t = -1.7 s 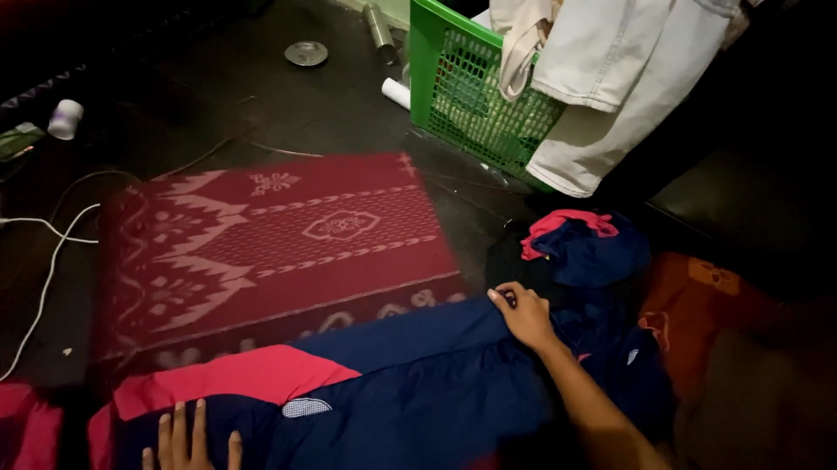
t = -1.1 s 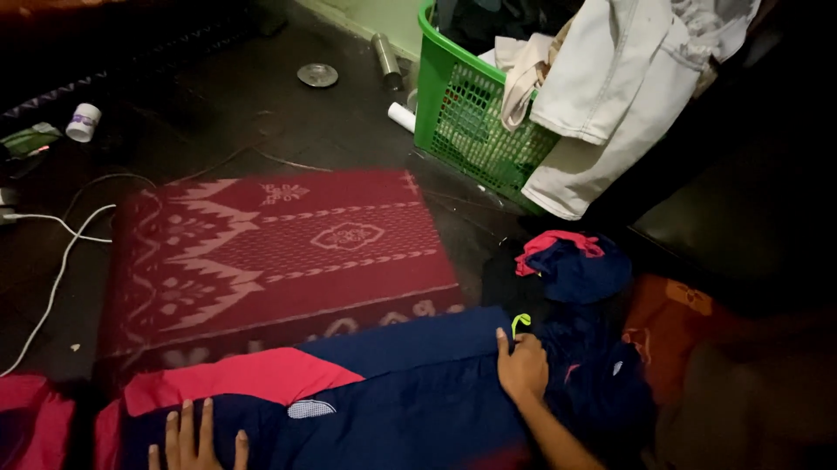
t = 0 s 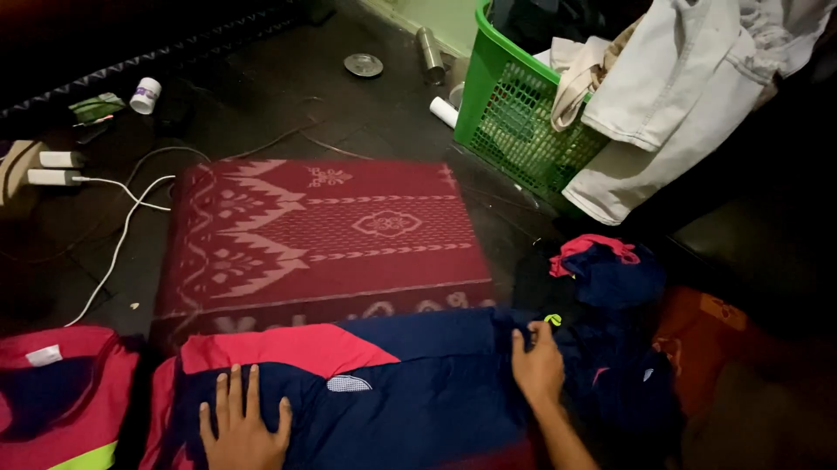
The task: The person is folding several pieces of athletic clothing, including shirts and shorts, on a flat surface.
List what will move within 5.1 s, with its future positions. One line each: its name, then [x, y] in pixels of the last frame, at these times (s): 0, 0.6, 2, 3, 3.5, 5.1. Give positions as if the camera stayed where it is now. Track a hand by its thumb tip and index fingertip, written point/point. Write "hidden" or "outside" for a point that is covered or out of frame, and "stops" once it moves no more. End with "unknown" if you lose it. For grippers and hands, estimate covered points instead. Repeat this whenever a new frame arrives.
navy and pink jersey with neon stripe: [353, 385] [322, 400] [321, 401] [314, 404] [328, 399] [299, 384]
left hand: [282, 399]/[251, 367] [282, 400]/[249, 366] [278, 403]/[244, 370] [276, 402]/[241, 368] [302, 378]/[288, 350] [218, 350]/[272, 354]
right hand: [517, 333]/[533, 329] [354, 391]/[363, 368] [397, 457]/[401, 413] [447, 363]/[476, 345] [446, 379]/[469, 367] [352, 423]/[350, 423]

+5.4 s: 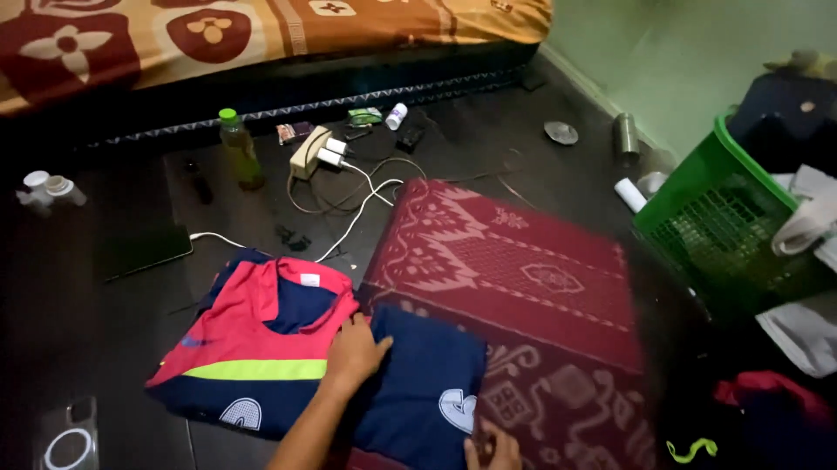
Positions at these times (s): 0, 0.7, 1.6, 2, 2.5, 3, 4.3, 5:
navy and pink jersey with neon stripe: [416, 386] [415, 379] [411, 396] [413, 397] [411, 395] [471, 328] [432, 408] [328, 375]
left hand: [393, 340]/[360, 320] [382, 330]/[388, 293] [383, 326]/[384, 323] [382, 333]/[383, 323] [382, 338]/[384, 326] [404, 333]/[421, 302] [397, 383]/[374, 355] [331, 308]/[356, 269]

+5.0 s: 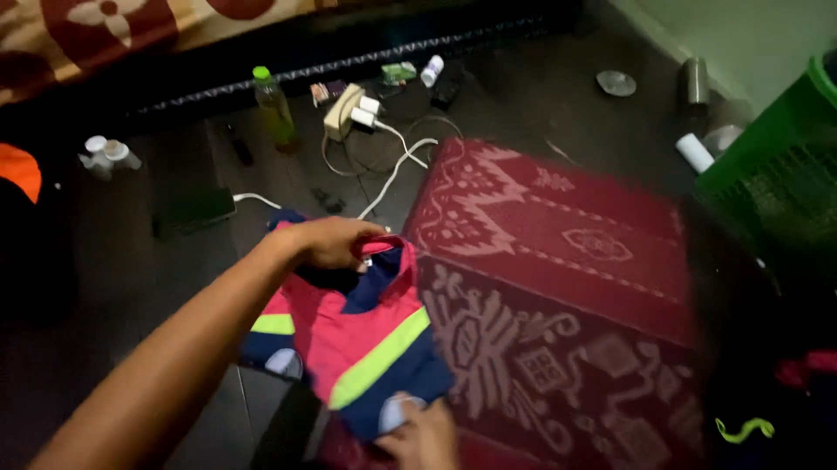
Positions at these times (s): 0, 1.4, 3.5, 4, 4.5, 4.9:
navy and pink jersey with neon stripe: [366, 333] [309, 307] [317, 287] stops
black jersey with white number 2: [745, 394] [745, 394] hidden hidden hidden [697, 310]
navy and pink jersey with neon stripe: [811, 381] [811, 381] [811, 381] [781, 370] [753, 360] [732, 352]
left hand: [368, 268]/[393, 231] [235, 322]/[221, 310] [500, 358]/[490, 336] [500, 358]/[493, 342] [485, 351]/[479, 329] [509, 377]/[496, 335]
right hand: [406, 397]/[415, 383] [322, 387]/[348, 373] unknown

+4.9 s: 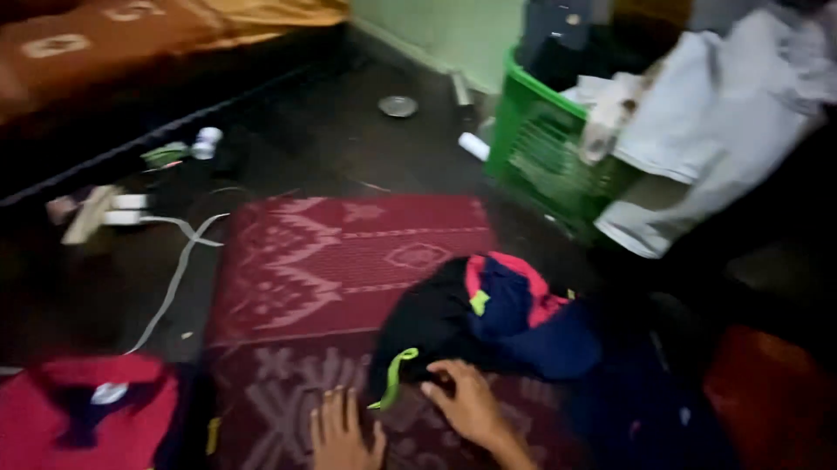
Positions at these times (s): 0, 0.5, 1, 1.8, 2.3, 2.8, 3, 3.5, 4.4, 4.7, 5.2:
black jersey with white number 2: [429, 320] [466, 308] [466, 308] [500, 279] [400, 373] [401, 371] [407, 368] [407, 363] [447, 314] [462, 300] [478, 264]
navy and pink jersey with neon stripe: [530, 313] [530, 306] [675, 328] [669, 331] stops
right hand: [432, 381]/[438, 360] [573, 344]/[580, 317] [597, 336]/[654, 315] [464, 340]/[455, 314] [420, 426]/[427, 397] [377, 422]/[391, 366] [376, 424]/[390, 367] [385, 403]/[393, 355] [496, 303]/[495, 270] [555, 244]/[576, 213] [638, 184]/[645, 154]

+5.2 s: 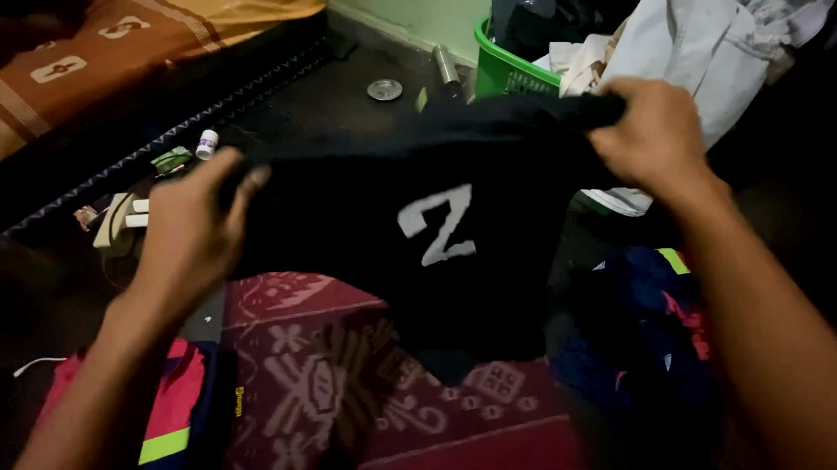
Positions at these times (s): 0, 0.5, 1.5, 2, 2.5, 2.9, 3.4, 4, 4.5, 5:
black jersey with white number 2: [432, 222] [461, 368] [384, 329] [382, 336] [385, 339] [395, 335] [404, 338] [370, 356] [358, 233] [375, 352]
left hand: [260, 191]/[258, 175] [233, 344]/[255, 304] [352, 350]/[328, 325] [343, 356]/[322, 328] [357, 350]/[333, 321] [322, 357]/[298, 334] [297, 342]/[270, 342] [199, 395]/[198, 405] [36, 243]/[6, 195] outside
right hand: [593, 138]/[598, 107] [626, 229]/[613, 196] [471, 371]/[492, 358] [533, 419]/[559, 424] [515, 401]/[534, 392] [541, 396]/[561, 386] unknown

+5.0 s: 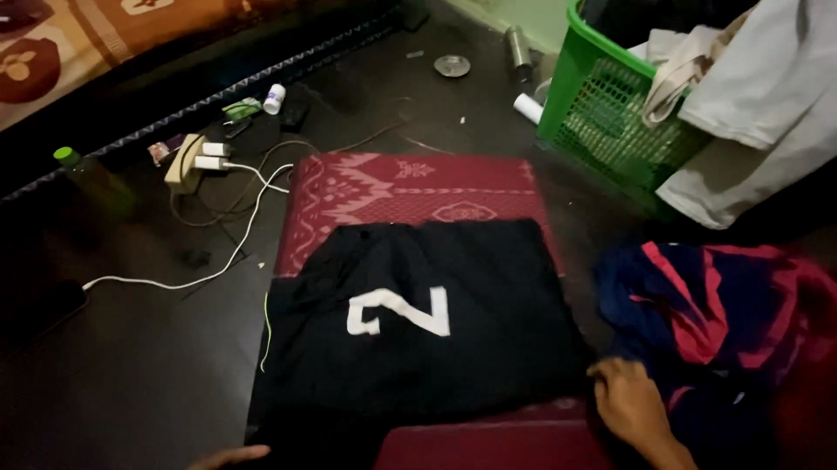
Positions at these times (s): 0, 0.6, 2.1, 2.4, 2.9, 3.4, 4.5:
black jersey with white number 2: [412, 316] [421, 330] [414, 322] [423, 316] [427, 310] [428, 309] [415, 326]
left hand: [227, 463]/[254, 432] [338, 260]/[316, 246] [304, 448]/[318, 424] [306, 322]/[299, 322] [319, 335]/[282, 329] [289, 378]/[280, 332] [307, 339]/[295, 327]
right hand: [600, 374]/[594, 362] [583, 416]/[583, 406] [557, 425]/[551, 413] [569, 363]/[568, 358] [542, 360]/[553, 347] [528, 384]/[520, 374] [362, 328]/[368, 302]

